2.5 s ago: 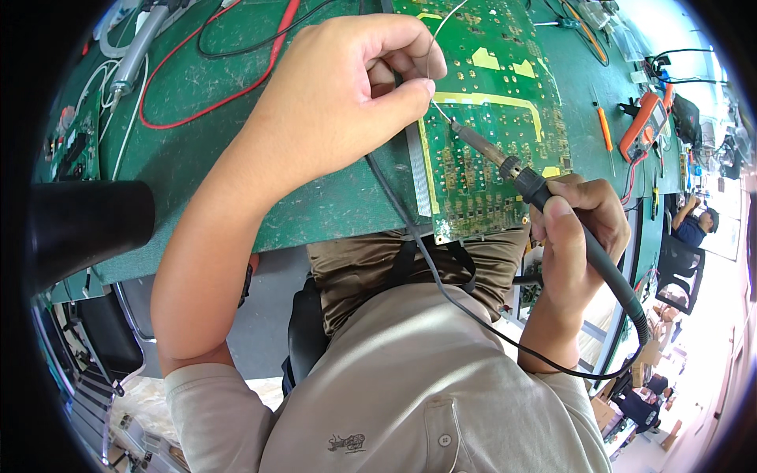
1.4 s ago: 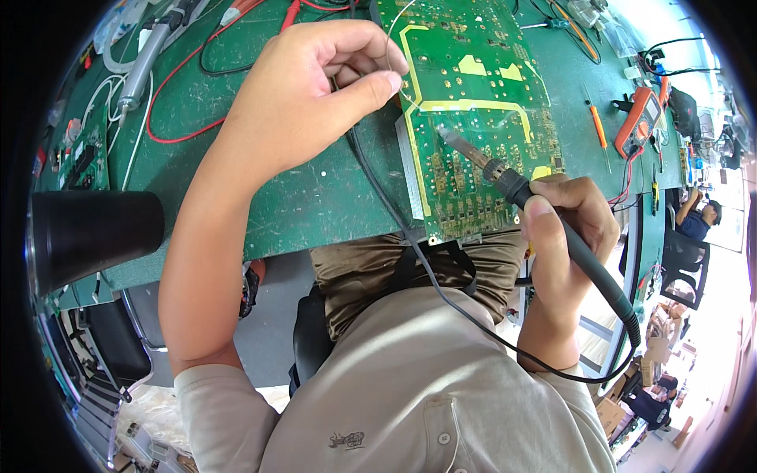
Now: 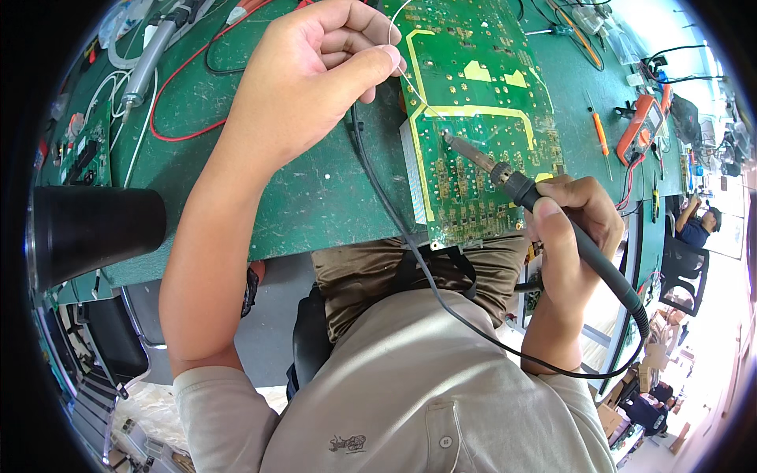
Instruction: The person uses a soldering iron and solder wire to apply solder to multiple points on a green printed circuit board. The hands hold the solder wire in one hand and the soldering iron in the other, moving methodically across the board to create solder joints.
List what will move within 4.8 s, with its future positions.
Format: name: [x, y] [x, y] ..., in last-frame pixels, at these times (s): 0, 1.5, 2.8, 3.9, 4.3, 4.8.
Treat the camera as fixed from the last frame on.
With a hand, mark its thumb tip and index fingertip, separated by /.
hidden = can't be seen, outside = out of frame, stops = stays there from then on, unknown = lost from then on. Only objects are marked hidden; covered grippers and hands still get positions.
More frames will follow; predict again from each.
black-handled soldering iron: [524, 190] [531, 190] [554, 178] [537, 169] [537, 170] [543, 166]
silver solder wire: [390, 41] [400, 44] [412, 54] [413, 58] [414, 58] [420, 59]
left hand: [393, 53]/[392, 42] [404, 57]/[398, 47] [411, 76]/[410, 63] [417, 79]/[414, 65] [420, 77]/[420, 66] [420, 84]/[418, 70]
right hand: [538, 208]/[540, 203] [541, 206]/[544, 201] [569, 180]/[564, 176] [555, 191]/[556, 185] [562, 181]/[559, 176] [562, 181]/[560, 176]

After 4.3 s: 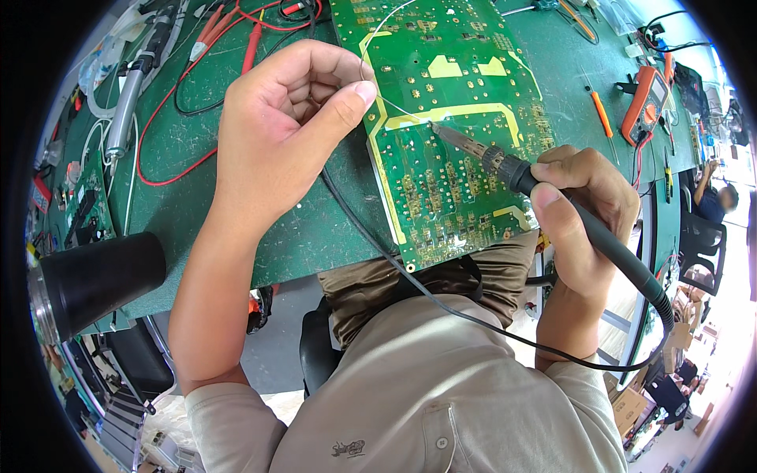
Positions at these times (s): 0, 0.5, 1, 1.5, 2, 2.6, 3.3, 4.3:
silver solder wire: [362, 71] [371, 69] [382, 67] [368, 65] [367, 62] [363, 69] [376, 63] [367, 59]
left hand: [371, 90]/[371, 77] [375, 97]/[372, 81] [382, 102]/[380, 87] [373, 95]/[371, 80] [375, 92]/[375, 79] [374, 89]/[374, 80] [380, 91]/[377, 80] [369, 91]/[371, 74]

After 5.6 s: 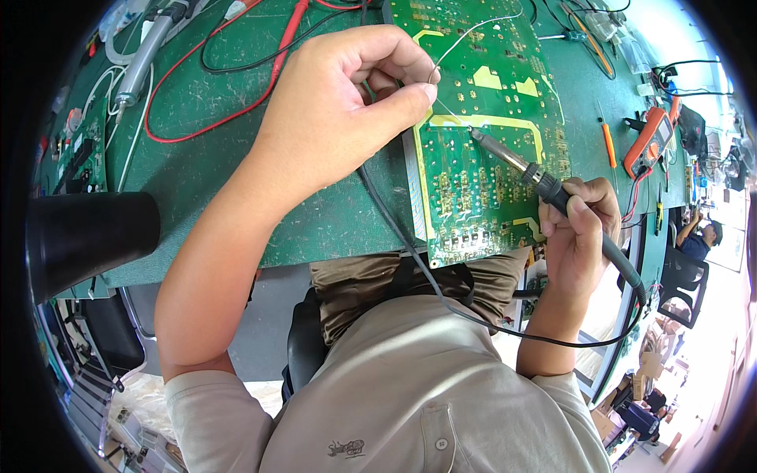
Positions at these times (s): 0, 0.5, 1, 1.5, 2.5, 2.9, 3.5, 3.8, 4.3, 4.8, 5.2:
silver solder wire: [436, 65] [437, 65] [438, 64] [436, 64] [435, 64] [438, 66] [445, 84] [447, 86] [454, 87] [412, 52] [396, 43]
left hand: [432, 94]/[428, 86] [431, 93]/[428, 84] [432, 94]/[430, 85] [434, 94]/[431, 84] [425, 95]/[426, 82] [429, 99]/[426, 89] [432, 115]/[436, 105] [437, 118]/[440, 111] [437, 108]/[438, 101] [398, 67]/[403, 63] [393, 47]/[419, 40]
right hand: [576, 204]/[569, 195] [575, 206]/[570, 198] [577, 207]/[572, 197] [577, 207]/[570, 196] [573, 206]/[567, 198] [577, 215]/[573, 207] [573, 219]/[568, 209] [573, 220]/[567, 212] [568, 219]/[564, 209] [568, 212]/[562, 203] [570, 210]/[565, 202]

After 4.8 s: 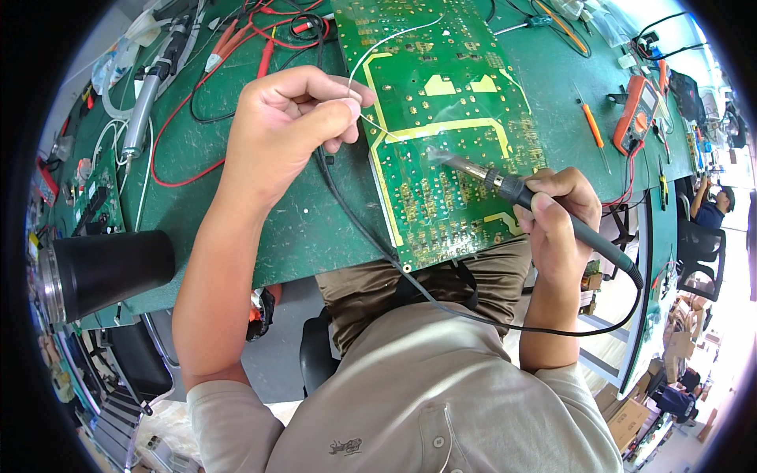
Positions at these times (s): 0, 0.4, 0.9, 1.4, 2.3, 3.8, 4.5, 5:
silver solder wire: [350, 83] [333, 79] [285, 79] [320, 97] [366, 97] [362, 90] stops
left hand: [340, 99]/[345, 94] [329, 84]/[355, 70] [299, 104]/[313, 82] [335, 119]/[338, 99] [374, 122]/[374, 106] [371, 119]/[369, 101] [374, 119]/[371, 107] [373, 118]/[372, 107]
right hand: [537, 199]/[531, 192] [539, 197]/[534, 190] [540, 194]/[535, 189] [538, 200]/[534, 192] [543, 207]/[537, 201] stops

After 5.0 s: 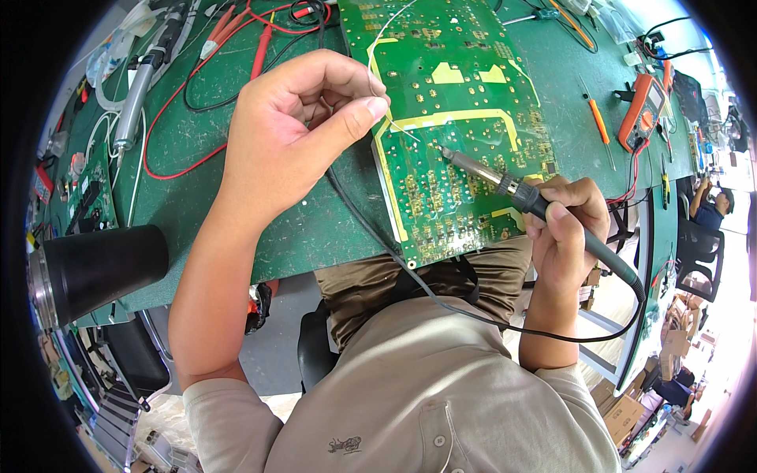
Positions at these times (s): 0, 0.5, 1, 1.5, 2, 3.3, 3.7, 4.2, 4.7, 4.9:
silver solder wire: [369, 73] [371, 74] [374, 75] [383, 73] [377, 77] [386, 86] [390, 86] [393, 85] [399, 89] [402, 90]

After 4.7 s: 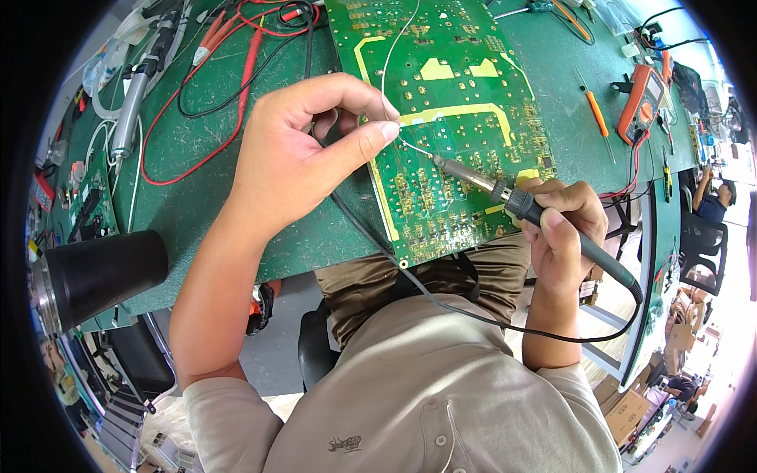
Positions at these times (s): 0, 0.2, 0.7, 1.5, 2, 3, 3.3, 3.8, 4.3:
silver solder wire: [383, 88] [386, 88] [332, 75] [352, 94] [368, 102] [385, 105] [392, 107] [361, 98] [360, 87]
left hand: [391, 134]/[392, 121] [389, 133]/[390, 120] [344, 104]/[343, 94] [364, 130]/[376, 123] [378, 136]/[389, 130] [389, 138]/[393, 136] [394, 140]/[404, 131] [378, 115]/[385, 120] [374, 98]/[385, 102]
right hand: [549, 212]/[544, 206] [548, 213]/[543, 206] [549, 214]/[545, 205] [559, 225]/[554, 213] [556, 228]/[552, 213] [558, 227]/[551, 213] [555, 226]/[549, 213] [561, 225]/[554, 214] [564, 223]/[558, 214]

